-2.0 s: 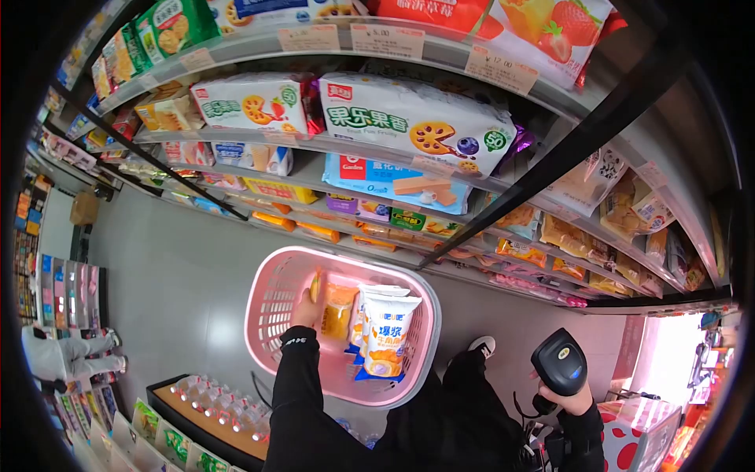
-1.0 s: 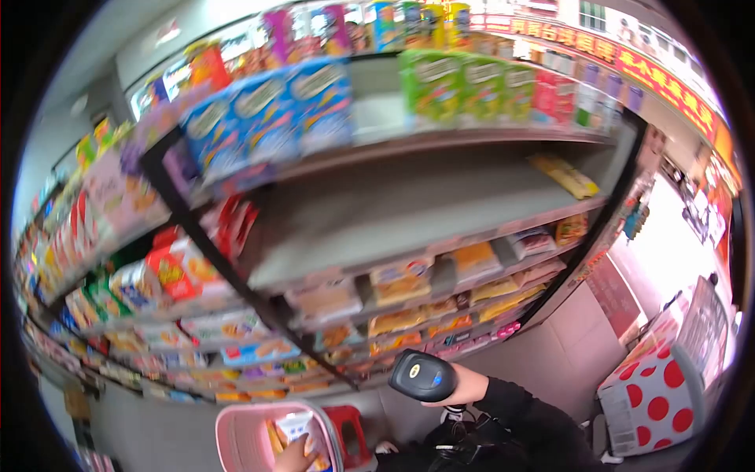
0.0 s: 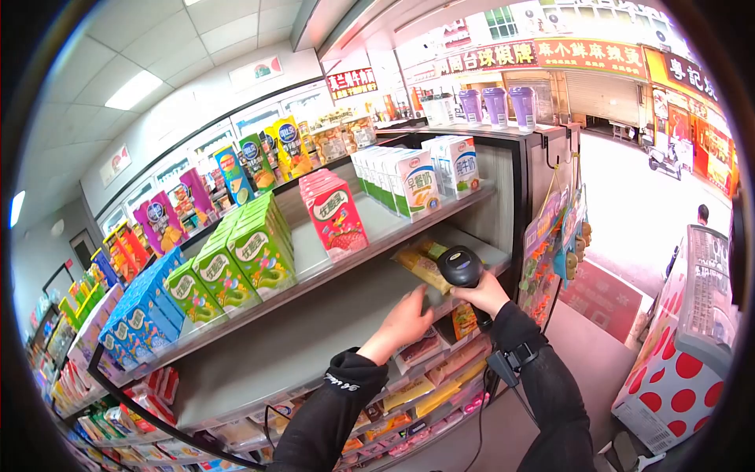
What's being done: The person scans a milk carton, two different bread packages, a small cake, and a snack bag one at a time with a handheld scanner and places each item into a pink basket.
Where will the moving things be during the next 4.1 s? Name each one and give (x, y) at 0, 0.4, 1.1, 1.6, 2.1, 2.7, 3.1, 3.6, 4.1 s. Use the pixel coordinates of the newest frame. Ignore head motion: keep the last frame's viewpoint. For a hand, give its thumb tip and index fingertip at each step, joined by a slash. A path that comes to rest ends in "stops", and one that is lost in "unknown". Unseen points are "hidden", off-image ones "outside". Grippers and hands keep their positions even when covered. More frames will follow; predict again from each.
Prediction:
black handheld barcode scanner: (459, 268) (466, 269) (483, 303) (447, 339) (425, 403) outside outside outside outside
long golden-yellow snack packet: (420, 268) (416, 271) (400, 276) (390, 341) (376, 397) (267, 434) (240, 450) outside outside
left hand: (431, 309)/(423, 285) (420, 276)/(406, 263) (403, 267)/(397, 260) (372, 372)/(377, 326) (347, 401)/(374, 395) (245, 440)/(251, 427) (219, 456)/(221, 444) outside outside
right hand: (455, 292)/(455, 280) (458, 292)/(458, 283) (473, 330)/(474, 305) (429, 368)/(431, 350) (408, 429)/(401, 397) outside outside outside outside

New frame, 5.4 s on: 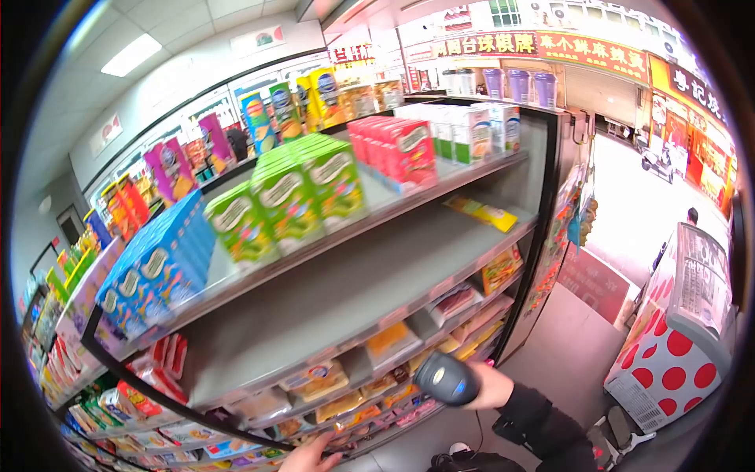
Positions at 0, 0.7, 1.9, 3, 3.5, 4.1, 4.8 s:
black handheld barcode scanner: (446, 379) (526, 201) (535, 224) outside outside outside outside
long bright yellow snack packet: (481, 212) (486, 214) (472, 227) (265, 453) outside outside (204, 470)
left hand: (338, 457)/(333, 437) (493, 213)/(479, 201) (480, 216)/(476, 217) outside/(277, 459) outside outside outside/(213, 469)
right hand: (453, 408)/(442, 379) (526, 218)/(522, 212) (533, 243)/(522, 227) outside outside outside outside

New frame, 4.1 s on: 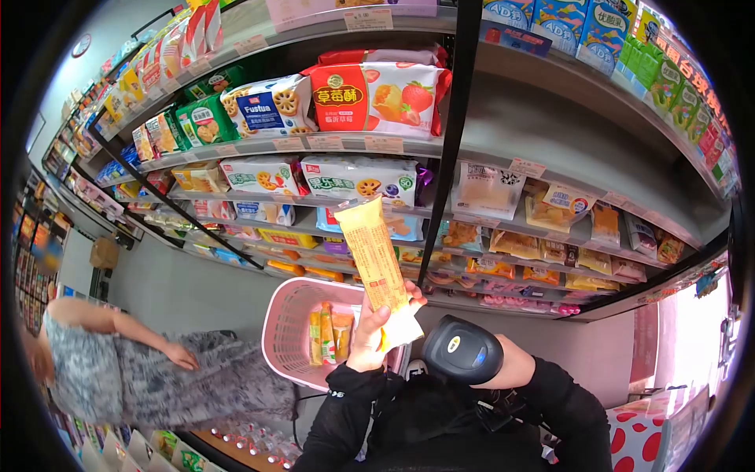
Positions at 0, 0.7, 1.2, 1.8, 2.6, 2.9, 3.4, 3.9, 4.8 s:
black handheld barcode scanner: (462, 350) (477, 302) (482, 277) (486, 272) (479, 281) (477, 284) (477, 284) (487, 284) (442, 290)
long bright yellow snack packet: (377, 273) (397, 204) (424, 164) (415, 175) (404, 194) (398, 197) (387, 213) (409, 211) (423, 282)
left hand: (389, 308)/(402, 278) (400, 276)/(403, 243) (413, 256)/(407, 225) (373, 240)/(395, 223) (405, 240)/(383, 231) (402, 245)/(374, 233) (399, 255)/(355, 242) (409, 253)/(368, 242) (416, 306)/(411, 295)
right hand: (466, 386)/(460, 357) (483, 336)/(471, 302) (496, 308)/(476, 276) (499, 303)/(479, 274) unknown

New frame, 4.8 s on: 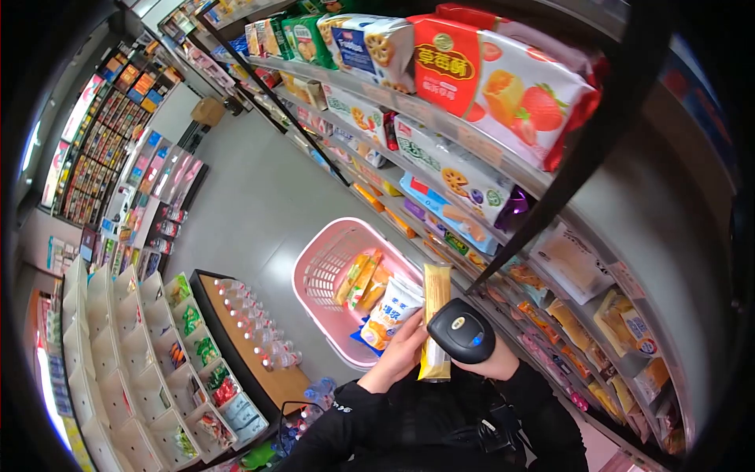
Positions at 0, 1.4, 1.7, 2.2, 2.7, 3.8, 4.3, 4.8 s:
black handheld barcode scanner: (461, 332) (418, 296) (432, 327) (568, 431) (623, 464) (616, 446) (615, 443) (613, 372)
long bright yellow snack packet: (435, 322) (363, 262) (369, 260) (363, 286) stops
left hand: (430, 327)/(436, 310) (371, 277)/(369, 251) (383, 271)/(387, 253) (467, 343)/(476, 320) (568, 403)/(574, 378) (543, 407)/(545, 384) (543, 377)/(552, 350) (562, 261)/(555, 220)
right hand: (454, 362)/(453, 331) (406, 325)/(416, 292) (424, 362)/(433, 321) (552, 460)/(573, 418) outside/(623, 454) (595, 464)/(614, 438) (595, 461)/(614, 432) (592, 396)/(620, 354)

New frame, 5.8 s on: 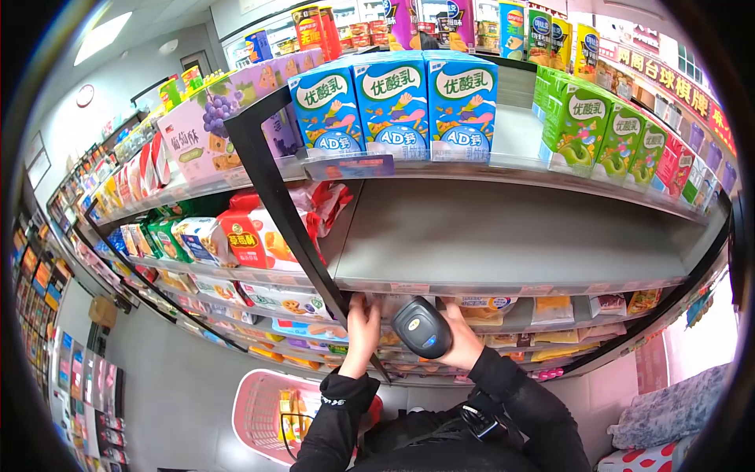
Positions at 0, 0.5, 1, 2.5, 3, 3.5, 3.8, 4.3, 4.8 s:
black handheld barcode scanner: (421, 328) (426, 319) (438, 339) (534, 365) (523, 358) (491, 372) (425, 436) (349, 450) (335, 447)
white bread bag with cow print: (387, 310) (389, 310) (404, 316) (450, 365) (453, 383) (416, 385) (350, 391) (306, 391) (302, 385)
left hand: (376, 302)/(366, 296) (379, 297)/(369, 288) (377, 329)/(374, 328) (429, 373)/(430, 371) (429, 404)/(426, 394) (395, 400)/(414, 384) (333, 408)/(348, 394) (289, 403)/(302, 389) (284, 397)/(297, 384)
right hand: (421, 351)/(418, 317) (424, 340)/(422, 307) (446, 356)/(437, 327) (529, 400)/(507, 366) (528, 389)/(506, 363) (495, 407)/(472, 371) (449, 445)/(427, 429) (374, 457)/(361, 442) (357, 461)/(344, 443)

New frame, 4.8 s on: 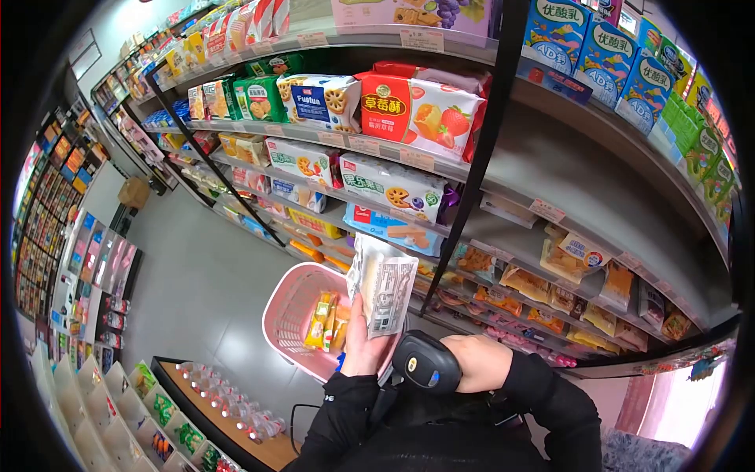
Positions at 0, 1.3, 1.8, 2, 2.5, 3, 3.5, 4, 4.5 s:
black handheld barcode scanner: (426, 362) (557, 371) (478, 334) (411, 325) (426, 312) (477, 334) (514, 340) (577, 337) (593, 340)
white bread bag with cow print: (382, 286) (499, 311) (434, 332) (375, 330) (327, 314) (336, 314) stops
left hand: (358, 295)/(378, 284) (476, 320)/(464, 287) (408, 335)/(403, 323) (349, 333)/(345, 322) (320, 313)/(314, 305) (331, 317)/(326, 306) (362, 322)/(356, 308) (498, 220)/(493, 206) (479, 200)/(475, 192)
right hand: (448, 383)/(438, 359) (549, 395)/(544, 330) (481, 361)/(464, 322) (421, 352)/(402, 316) (426, 338)/(419, 310) (466, 358)/(465, 335) (512, 367)/(507, 336) (571, 361)/(568, 328) (593, 365)/(588, 332)

